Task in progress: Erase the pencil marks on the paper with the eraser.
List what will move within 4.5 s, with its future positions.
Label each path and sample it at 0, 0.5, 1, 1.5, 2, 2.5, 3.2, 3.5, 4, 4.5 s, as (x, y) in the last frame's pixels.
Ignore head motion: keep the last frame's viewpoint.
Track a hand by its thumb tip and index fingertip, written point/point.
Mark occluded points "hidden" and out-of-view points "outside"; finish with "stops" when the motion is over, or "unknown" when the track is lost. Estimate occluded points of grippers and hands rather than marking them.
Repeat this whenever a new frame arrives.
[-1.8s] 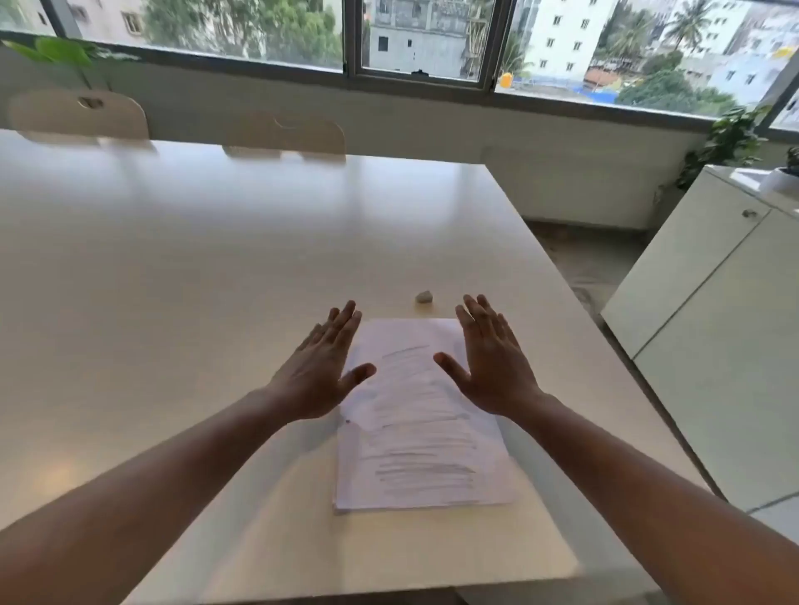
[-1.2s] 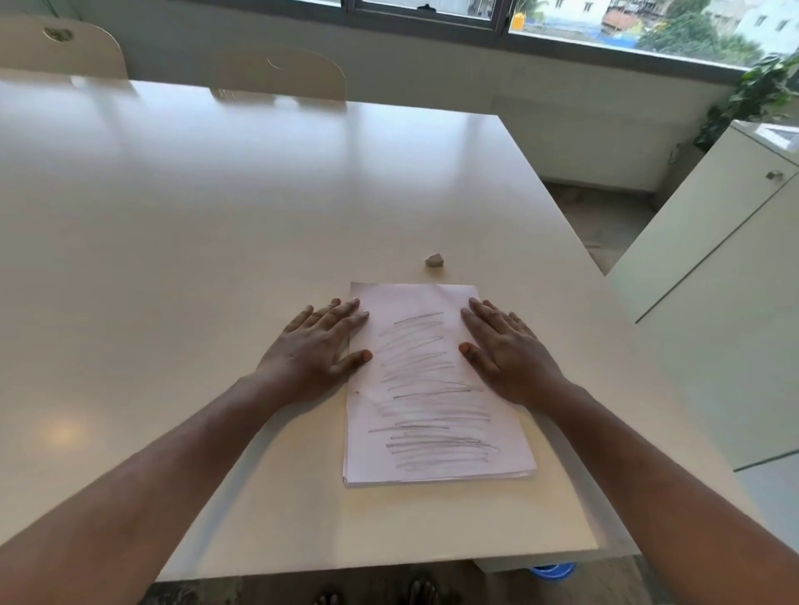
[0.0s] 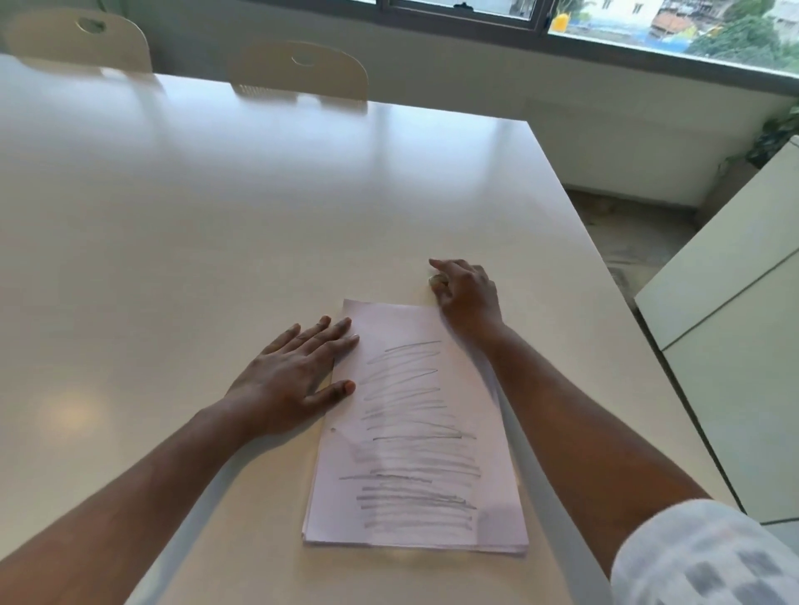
small white eraser: (438, 282) (439, 323) (420, 392) (408, 401) (401, 397) (390, 366) (368, 363) (384, 357) (407, 353) (428, 343)
left hand: (352, 377)/(355, 329) (350, 376)/(356, 327) (347, 378)/(357, 328) (366, 411)/(380, 323) (367, 426)/(377, 321) (371, 407)/(377, 320) (374, 398)/(370, 307) (376, 405)/(369, 308) stops
right hand: (438, 283)/(432, 266) (450, 317)/(438, 317) (426, 397)/(425, 388) (411, 410)/(417, 393) (407, 409)/(410, 396) (395, 374)/(399, 363) (375, 373)/(380, 372) (393, 366)/(398, 373) (414, 360)/(418, 369) (432, 348)/(436, 359)

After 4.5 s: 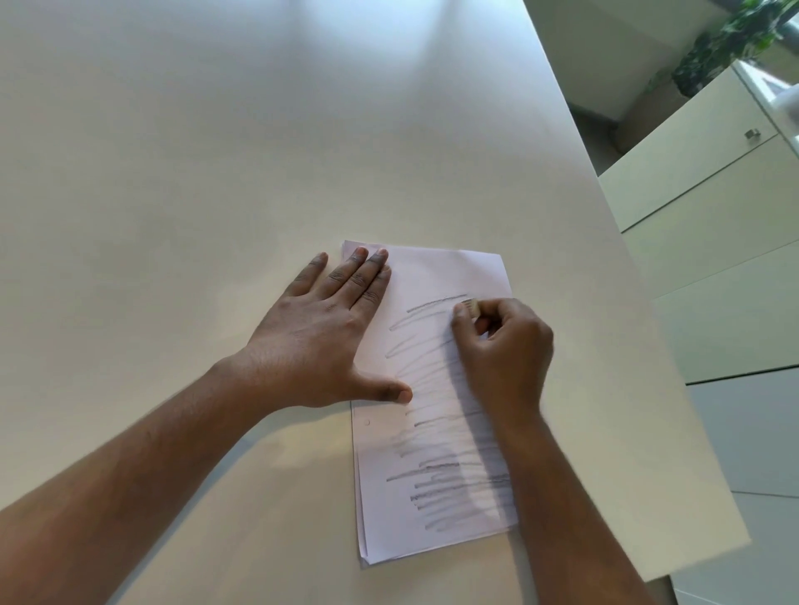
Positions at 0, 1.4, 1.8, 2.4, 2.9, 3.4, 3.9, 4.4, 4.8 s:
small white eraser: (472, 308) (438, 316) (475, 301) (471, 289) (477, 292) (458, 294) (448, 296) (435, 299) (478, 282)
right hand: (464, 306)/(469, 321) (434, 313)/(445, 329) (468, 295)/(477, 316) (464, 286)/(472, 300) (470, 289)/(476, 307) (451, 290)/(459, 305) (440, 293)/(450, 309) (429, 298)/(439, 312) (472, 279)/(478, 294)

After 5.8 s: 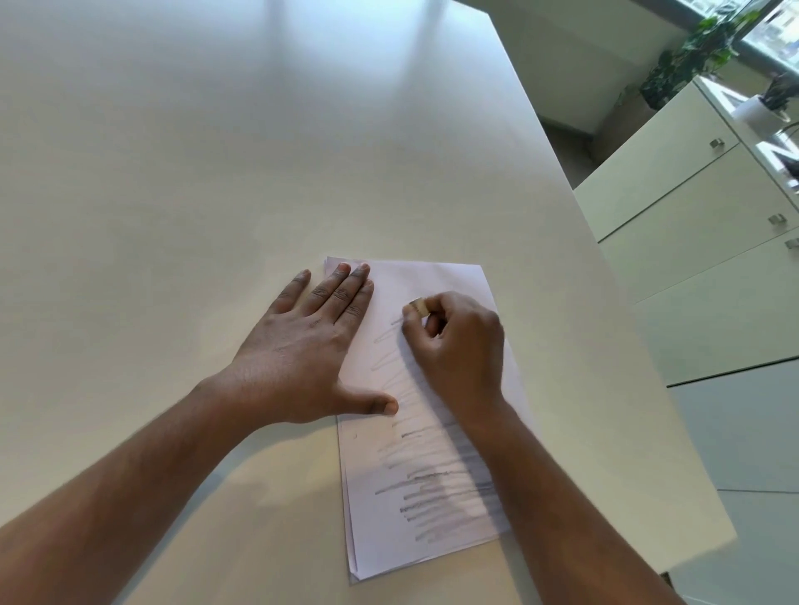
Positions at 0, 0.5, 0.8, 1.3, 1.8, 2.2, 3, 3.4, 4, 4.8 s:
small white eraser: (419, 307) (420, 313) (409, 323) (460, 302) (457, 305) (473, 307) hidden hidden hidden hidden
right hand: (412, 307)/(421, 322) (413, 315)/(421, 327) (404, 324)/(413, 338) (455, 301)/(459, 314) (458, 309)/(456, 306) (472, 316)/(463, 302) (476, 287)/(477, 319) (490, 282)/(470, 307) (512, 285)/(485, 297) (521, 294)/(501, 303)

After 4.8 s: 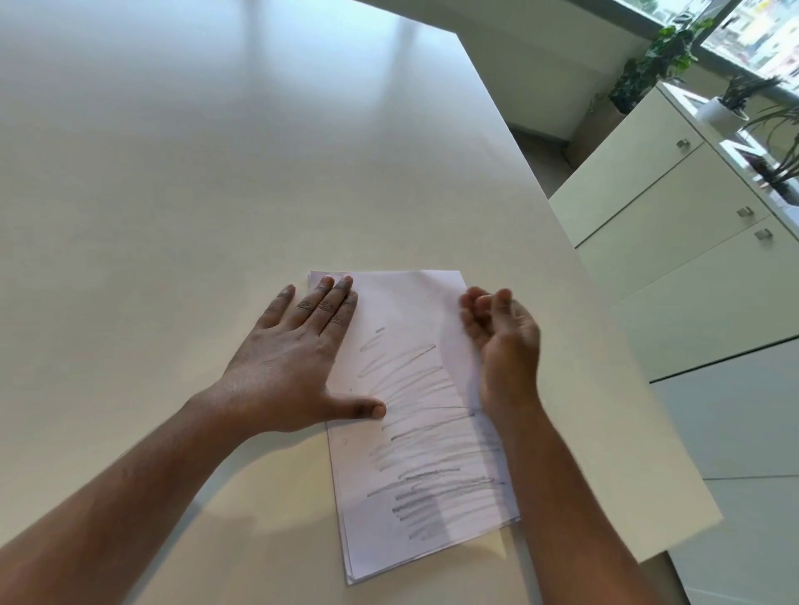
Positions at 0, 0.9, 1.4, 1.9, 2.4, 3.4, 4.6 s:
small white eraser: hidden hidden (426, 342) (382, 353) (393, 319) (382, 329) (407, 307)
right hand: (497, 296)/(478, 306) (439, 302)/(433, 314) (411, 339)/(404, 305) (379, 359)/(385, 341) (391, 327)/(396, 320) (380, 334)/(385, 328) (403, 313)/(404, 311)

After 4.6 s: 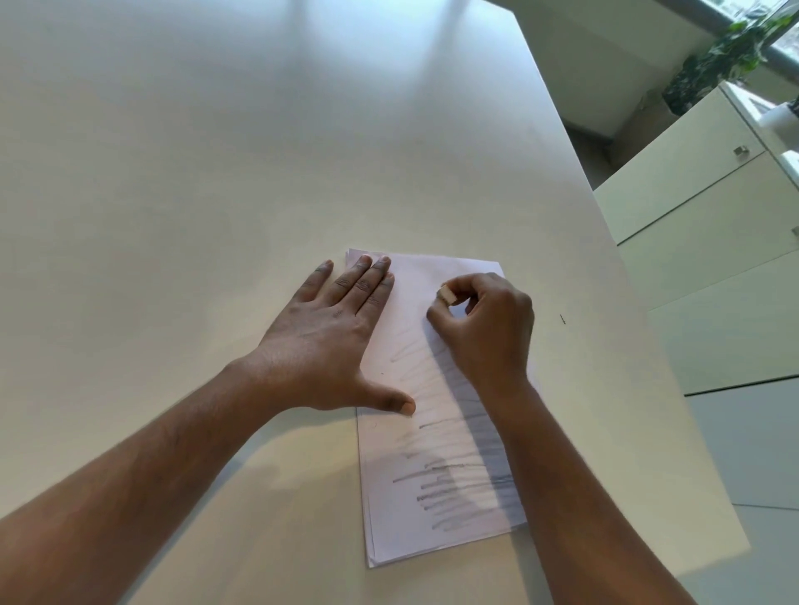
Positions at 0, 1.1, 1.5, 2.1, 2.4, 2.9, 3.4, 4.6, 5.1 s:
small white eraser: (446, 294) (458, 297) (467, 299) (477, 298) (465, 295) (416, 318) (486, 287) (400, 333) (457, 316)
right hand: (440, 300)/(442, 299) (455, 304)/(459, 303) (458, 308)/(462, 307) (471, 304)/(476, 305) (459, 301)/(464, 301) (415, 324)/(420, 323) (477, 283)/(485, 297) (393, 331)/(410, 343) (448, 314)/(461, 327)

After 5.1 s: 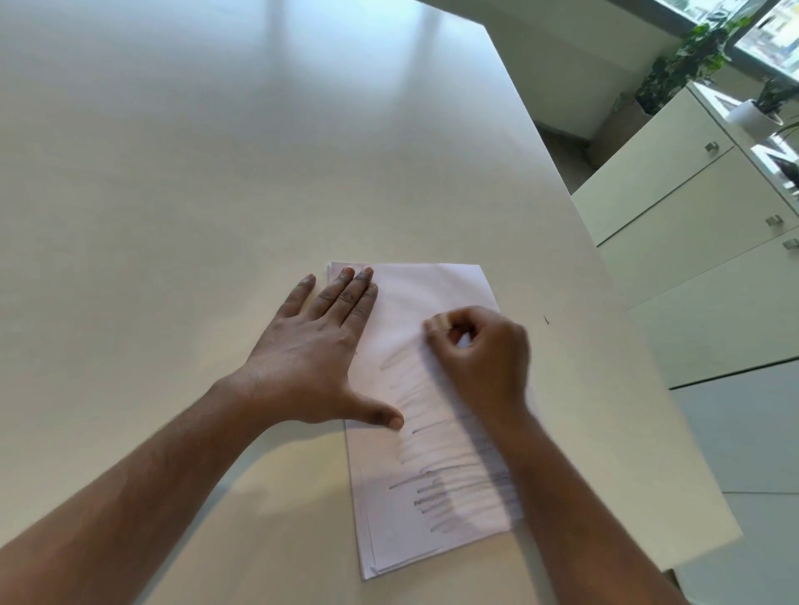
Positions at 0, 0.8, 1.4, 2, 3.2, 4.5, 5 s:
small white eraser: (441, 323) (466, 316) (456, 309) (423, 311) (387, 353) (422, 331) (429, 335)
right hand: (431, 322)/(445, 333) (460, 313)/(471, 325) (448, 306)/(460, 319) (412, 312)/(423, 322) (377, 357)/(396, 364) (411, 329)/(424, 340) (414, 333)/(431, 345)

